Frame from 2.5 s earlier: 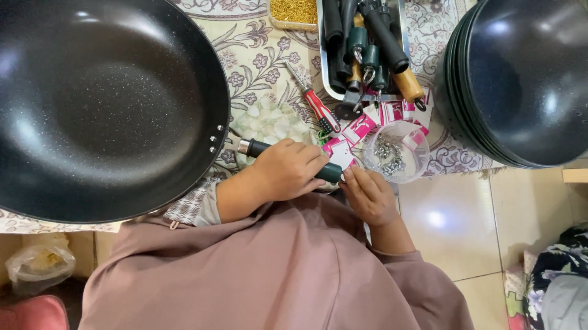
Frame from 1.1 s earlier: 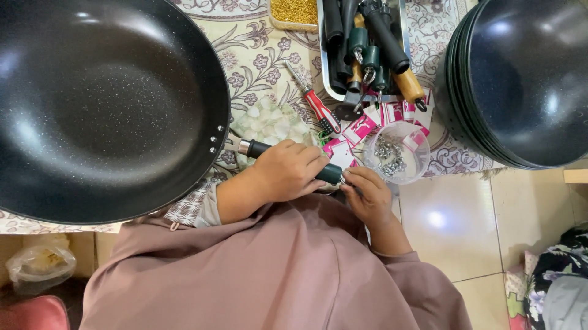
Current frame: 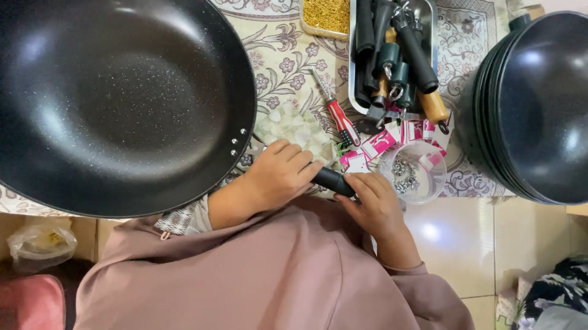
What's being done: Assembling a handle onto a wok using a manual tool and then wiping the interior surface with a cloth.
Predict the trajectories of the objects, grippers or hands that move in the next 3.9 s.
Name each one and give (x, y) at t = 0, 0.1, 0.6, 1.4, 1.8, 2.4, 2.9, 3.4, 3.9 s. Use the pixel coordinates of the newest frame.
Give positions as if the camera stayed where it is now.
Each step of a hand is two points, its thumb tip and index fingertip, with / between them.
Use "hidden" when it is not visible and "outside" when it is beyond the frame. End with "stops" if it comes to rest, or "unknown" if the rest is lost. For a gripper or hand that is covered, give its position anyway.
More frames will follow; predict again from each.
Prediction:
large black speckled wok with handle: (121, 99) (119, 100) (108, 101) (103, 83) (112, 86) (114, 85) (119, 83) stops
left hand: (319, 175)/(321, 159) (314, 176)/(315, 156) (275, 204)/(279, 193) (338, 181)/(343, 171) (330, 197)/(337, 173) (330, 198)/(336, 174) (330, 198)/(334, 172) (330, 195)/(326, 168) (332, 195)/(327, 169)
right hand: (336, 193)/(345, 173) (336, 194)/(344, 174) (337, 199)/(350, 174) (342, 199)/(353, 188) (349, 197)/(349, 196) (349, 199)/(350, 191) (348, 197)/(344, 203) (347, 196)/(350, 189) (347, 197)/(351, 186)

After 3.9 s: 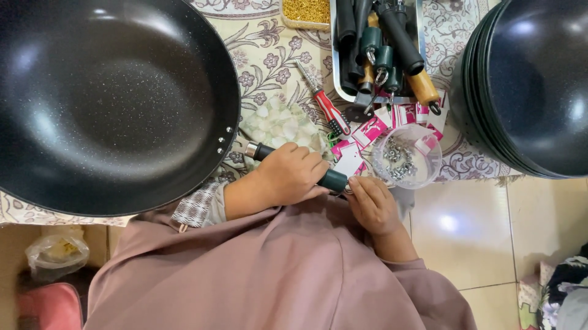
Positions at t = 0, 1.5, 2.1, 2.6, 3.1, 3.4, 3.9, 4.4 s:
large black speckled wok with handle: (107, 96) (96, 71) (100, 77) (101, 86) (84, 78) (85, 74) (90, 80) (89, 78)
left hand: (330, 187)/(322, 162) (283, 152)/(288, 136) (292, 151)/(299, 129) (295, 152)/(294, 129) (202, 173)/(186, 144) (212, 166)/(208, 137) (196, 159)/(207, 134) (200, 159)/(204, 127)
right hand: (347, 189)/(349, 177) (314, 175)/(314, 143) (324, 183)/(325, 147) (324, 180)/(325, 149) (340, 161)/(342, 127) (311, 164)/(308, 129) (309, 174)/(299, 141) (362, 159)/(362, 123)

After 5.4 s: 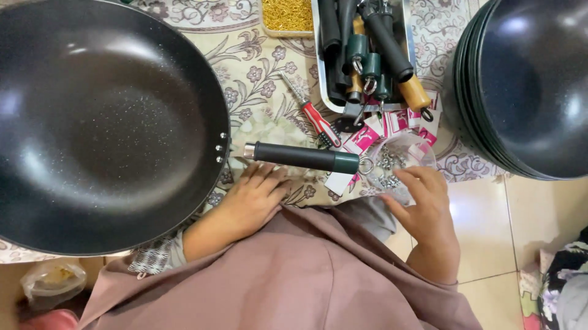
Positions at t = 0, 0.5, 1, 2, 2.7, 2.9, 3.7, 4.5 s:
large black speckled wok with handle: (96, 128) (96, 128) (96, 128) (77, 123) (90, 125) (88, 131) (92, 118) (88, 118)
left hand: (281, 204)/(290, 182) (281, 186)/(286, 172) (289, 204)/(296, 191) (291, 192)/(302, 182) (299, 175)/(305, 164) (302, 188)/(308, 163) (303, 184)/(307, 162) (290, 175)/(294, 162)
right hand: (379, 192)/(394, 170) (385, 184)/(387, 185) (344, 176)/(355, 150) (329, 203)/(334, 170) (343, 205)/(346, 181) (343, 209)/(347, 184) (363, 186)/(347, 195) (368, 175)/(361, 178)

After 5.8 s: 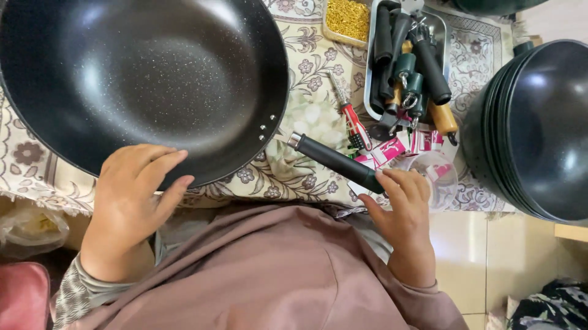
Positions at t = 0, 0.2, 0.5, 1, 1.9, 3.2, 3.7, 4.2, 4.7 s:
large black speckled wok with handle: (147, 73) (148, 72) (135, 76) (141, 61) stops
pink and white paper tag: hidden hidden hidden hidden hidden hidden (397, 114) (383, 78) (366, 66)
left hand: (188, 177)/(181, 155) (210, 189)/(208, 163) (244, 209)/(250, 175) (203, 190)/(199, 156) (68, 117)/(38, 79) (320, 140)/(331, 121) (341, 132)/(337, 115) (386, 85)/(408, 56) (363, 57)/(380, 34)
right hand: (362, 196)/(378, 174) (374, 166)/(385, 153) (370, 146)/(381, 137) (288, 155)/(294, 103) (297, 156)/(299, 120) (373, 136)/(393, 114) (405, 121)/(411, 117) (396, 95)/(403, 94) (383, 93)/(392, 73)

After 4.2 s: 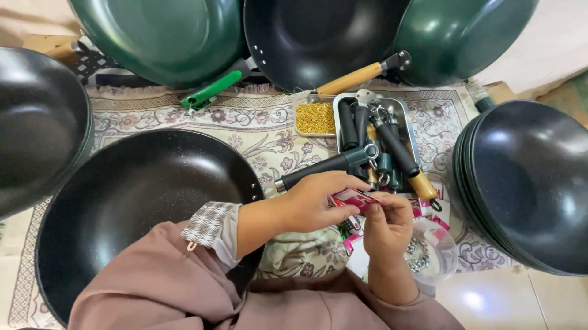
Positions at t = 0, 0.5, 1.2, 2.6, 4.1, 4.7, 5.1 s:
pink and white paper tag: (356, 199) (340, 187) (353, 212) (297, 129) (285, 127) (294, 142) outside
short gold bead chain: hidden hidden hidden hidden (322, 98) (339, 114) (371, 208)
left hand: (358, 212)/(369, 186) (334, 186)/(343, 167) (349, 216)/(351, 205) (298, 128)/(301, 125) (286, 121)/(289, 118) (292, 145)/(302, 140) outside
right hand: (373, 206)/(380, 204) (362, 203)/(366, 182) (369, 217)/(385, 206) (342, 151)/(339, 144) (330, 101)/(326, 96) (356, 100)/(359, 92) (392, 198)/(401, 196)

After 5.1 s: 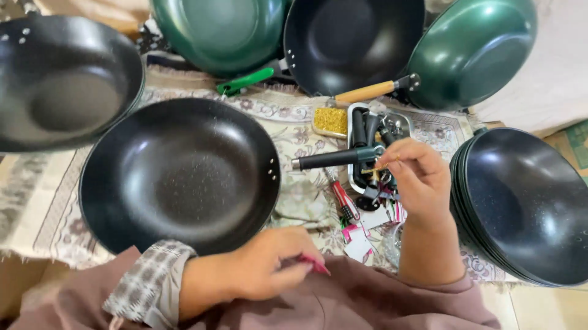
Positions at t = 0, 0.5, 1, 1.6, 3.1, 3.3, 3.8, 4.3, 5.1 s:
pink and white paper tag: (314, 266) (332, 250) (327, 247) (324, 247) (323, 248) (323, 248) (322, 247) (321, 249) (342, 247)
short gold bead chain: (375, 171) (364, 233) (350, 232) (339, 232) (334, 233) (335, 232) (330, 233) (330, 234) hidden
left hand: (305, 270)/(319, 268) (331, 249)/(337, 237) (327, 242)/(332, 228) (323, 242)/(328, 229) (322, 244)/(327, 230) (322, 243)/(326, 231) (323, 242)/(327, 229) (323, 246)/(327, 230) (349, 256)/(352, 233)
right hand: (391, 166)/(399, 159) (377, 231)/(378, 230) (358, 231)/(362, 229) (353, 227)/(356, 226) (345, 226)/(348, 224) (345, 226)/(347, 225) (337, 229)/(340, 228) (333, 236)/(335, 234) (355, 241)/(352, 237)

